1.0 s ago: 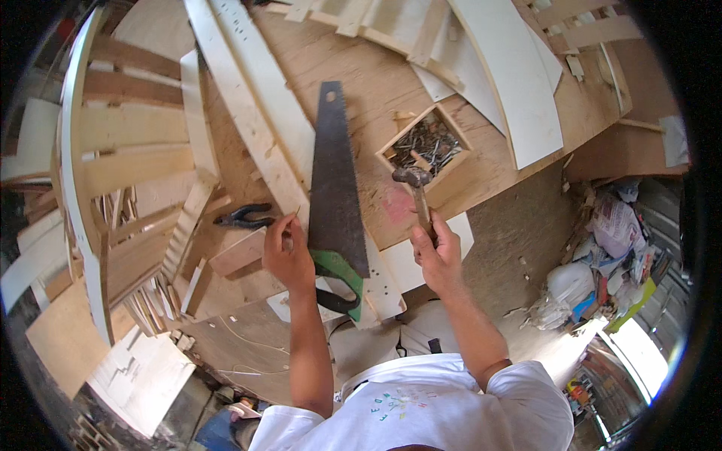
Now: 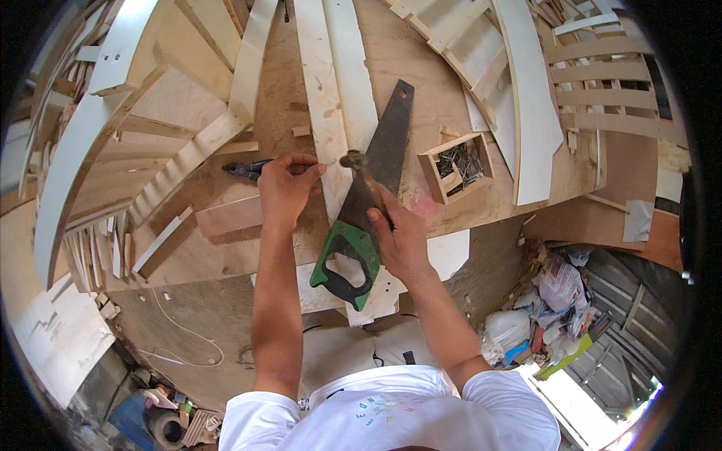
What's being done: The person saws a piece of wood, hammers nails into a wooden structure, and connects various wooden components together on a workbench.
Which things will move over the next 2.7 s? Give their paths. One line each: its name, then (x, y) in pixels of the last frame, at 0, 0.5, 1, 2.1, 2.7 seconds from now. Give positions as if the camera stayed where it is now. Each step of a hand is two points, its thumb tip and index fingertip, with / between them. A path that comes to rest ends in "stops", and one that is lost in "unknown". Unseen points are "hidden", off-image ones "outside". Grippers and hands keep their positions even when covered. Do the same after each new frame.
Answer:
wooden-handled claw hammer: (367, 180) (351, 179) stops
right hand: (372, 211)/(376, 181) (367, 209)/(367, 171) stops

